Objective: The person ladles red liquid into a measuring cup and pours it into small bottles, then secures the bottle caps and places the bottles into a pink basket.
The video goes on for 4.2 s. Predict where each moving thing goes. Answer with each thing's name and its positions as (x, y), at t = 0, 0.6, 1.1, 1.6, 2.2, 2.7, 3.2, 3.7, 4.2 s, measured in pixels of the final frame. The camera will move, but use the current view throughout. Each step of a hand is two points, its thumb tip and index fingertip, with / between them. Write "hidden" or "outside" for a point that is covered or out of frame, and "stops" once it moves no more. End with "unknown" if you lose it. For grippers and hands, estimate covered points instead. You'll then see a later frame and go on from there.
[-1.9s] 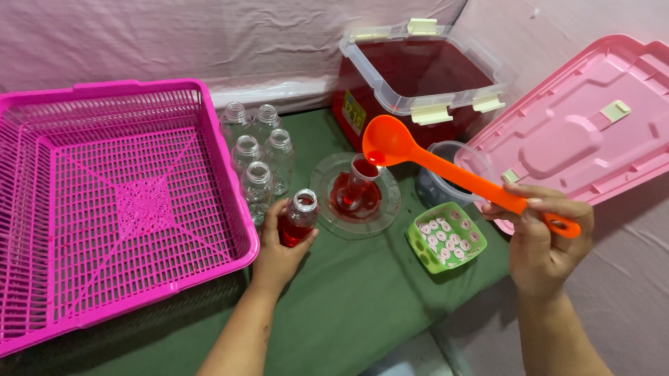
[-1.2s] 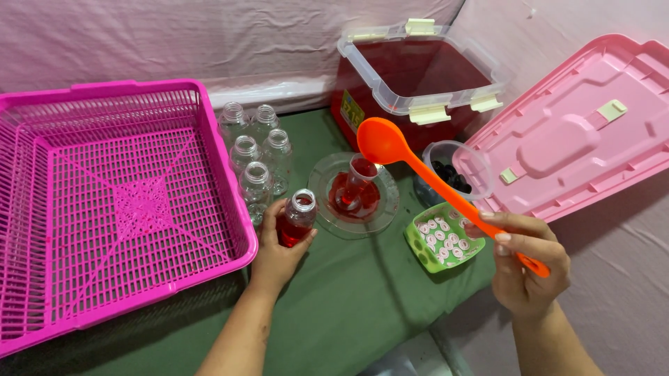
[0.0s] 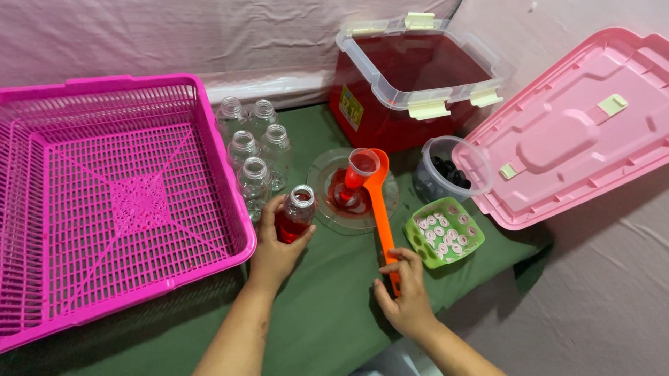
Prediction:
orange ladle: (382, 217) (380, 236) stops
clear measuring cup: (359, 172) (359, 172) (355, 173) (351, 175) (341, 178) (335, 181) stops
right hand: (376, 281)/(382, 273) (358, 202)/(388, 166) (333, 183)/(353, 162) (337, 191)/(345, 160) (330, 197)/(330, 165) (332, 195)/(328, 162) stops

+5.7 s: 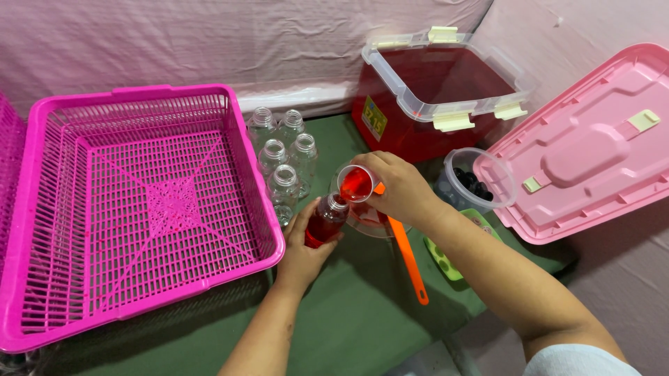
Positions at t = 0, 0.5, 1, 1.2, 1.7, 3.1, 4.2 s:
clear measuring cup: (356, 187) (356, 187) (356, 187) (357, 187) (365, 179) stops
right hand: (362, 198)/(352, 163) (363, 197)/(353, 164) (361, 197)/(352, 164) (362, 197)/(352, 164) (352, 195)/(357, 165) (480, 170)/(495, 151) (465, 190)/(461, 180)

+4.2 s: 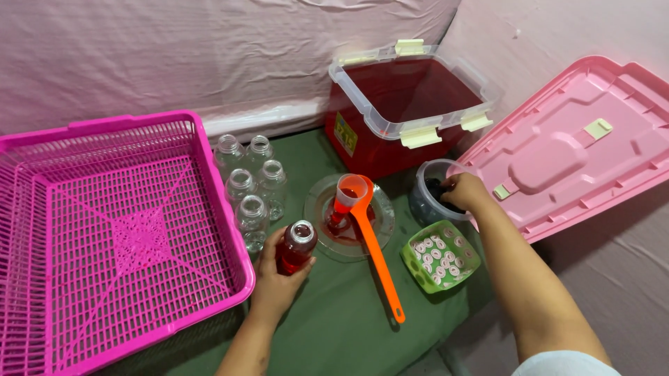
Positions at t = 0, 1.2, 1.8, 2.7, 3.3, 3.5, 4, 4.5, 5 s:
black bottle cap: hidden (373, 193) (298, 235) (299, 235) (305, 232) (301, 231) (296, 231) stops
right hand: (444, 198)/(440, 187) (374, 195)/(366, 181) (297, 244)/(290, 232) (293, 252)/(293, 228) (434, 248)/(437, 234) (434, 261)/(431, 247) (421, 253)/(425, 246) (421, 252)/(422, 248) (426, 249)/(427, 248)

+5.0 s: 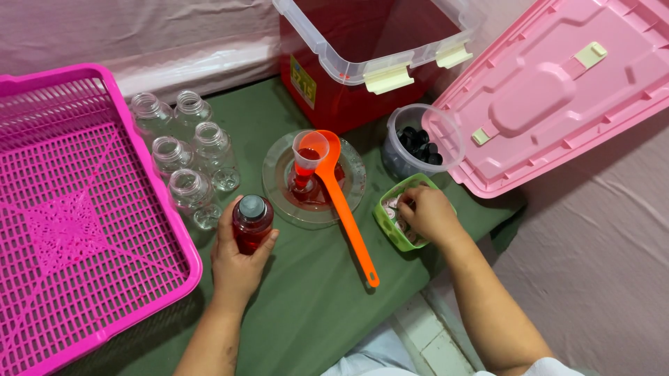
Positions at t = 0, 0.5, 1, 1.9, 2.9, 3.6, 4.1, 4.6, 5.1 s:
bottle of red liquid: (251, 225) (252, 224) (251, 225) (251, 227) (247, 232) (248, 229) (248, 226) (247, 248) (71, 266)
black bottle cap: (251, 207) (251, 206) (252, 208) (252, 210) (248, 213) (251, 211) (250, 207) (245, 226) outside
round pink and white sticker: hidden hidden hidden (401, 198) (222, 222) (251, 208) (251, 206) (244, 224) outside
left hand: (278, 235)/(238, 202) (278, 235)/(239, 201) (278, 236)/(239, 202) (278, 238)/(238, 203) (276, 238)/(236, 204) (275, 241)/(237, 202) (273, 237)/(237, 200) (280, 255)/(247, 222) (110, 293)/(89, 221)
right hand: (399, 208)/(401, 206) (396, 207)/(398, 205) (398, 205)/(400, 205) (405, 202)/(402, 197) (242, 219)/(246, 214) (246, 265)/(226, 225) (250, 250)/(276, 177) (299, 276)/(300, 232) (287, 275)/(277, 245)

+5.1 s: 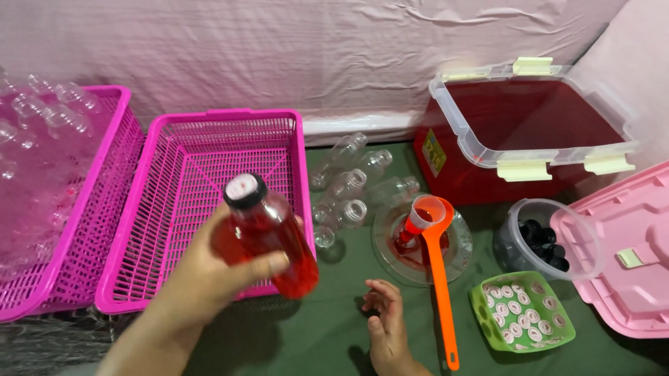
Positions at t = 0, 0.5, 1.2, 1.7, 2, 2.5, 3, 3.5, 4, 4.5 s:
bottle of red liquid: (270, 238) (195, 138) (193, 136) (188, 133) stops
black bottle cap: (245, 190) (174, 108) (182, 115) (173, 109) (172, 109) (177, 106) stops
round pink and white sticker: (241, 187) (172, 105) (182, 113) (172, 105) stops
empty clear bottle: (342, 188) (342, 188) (342, 188) (342, 188) (342, 188) (342, 188) (357, 186) (367, 184) (345, 175) (339, 174)
empty clear bottle: (339, 219) (339, 219) (339, 219) (339, 219) (339, 219) (339, 219) (339, 219) (339, 219) (339, 219) (358, 241)
left hand: (283, 265)/(280, 214) (213, 133)/(178, 118) (211, 138)/(177, 127) (202, 137)/(164, 124) (206, 134)/(159, 118) (282, 155)/(259, 130) (368, 205)/(361, 161) (361, 200)/(355, 171) (352, 183)/(352, 145) (345, 187)/(339, 150)
right hand: (376, 314)/(374, 285) (359, 303)/(366, 275) (362, 297)/(367, 275) (363, 293)/(367, 271) (361, 292)/(365, 271) (358, 291)/(362, 270) (362, 289)/(365, 269) (363, 288)/(366, 267) (361, 289)/(365, 269) (372, 266)/(375, 234)

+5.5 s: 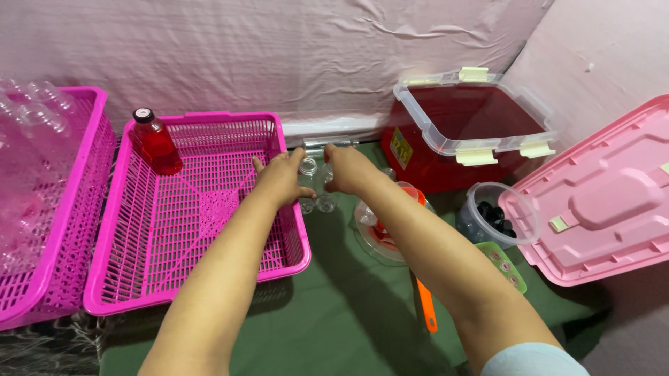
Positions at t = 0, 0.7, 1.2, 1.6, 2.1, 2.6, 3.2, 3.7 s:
empty clear bottle: (367, 212) (370, 206) (359, 221) (356, 224) (347, 221) (315, 221) stops
left hand: (312, 194)/(304, 161) (322, 228)/(313, 132) (297, 299)/(278, 185) (282, 317)/(248, 214) (267, 330)/(224, 235) (284, 308)/(249, 230) (270, 302)/(244, 276) (284, 334)/(278, 320)
right hand: (327, 190)/(327, 163) (368, 184)/(385, 171) (370, 187)/(379, 180) (367, 193)/(377, 192) (356, 184)/(361, 172) (320, 208)/(320, 202) (361, 158)/(365, 141) (370, 197)/(363, 175)

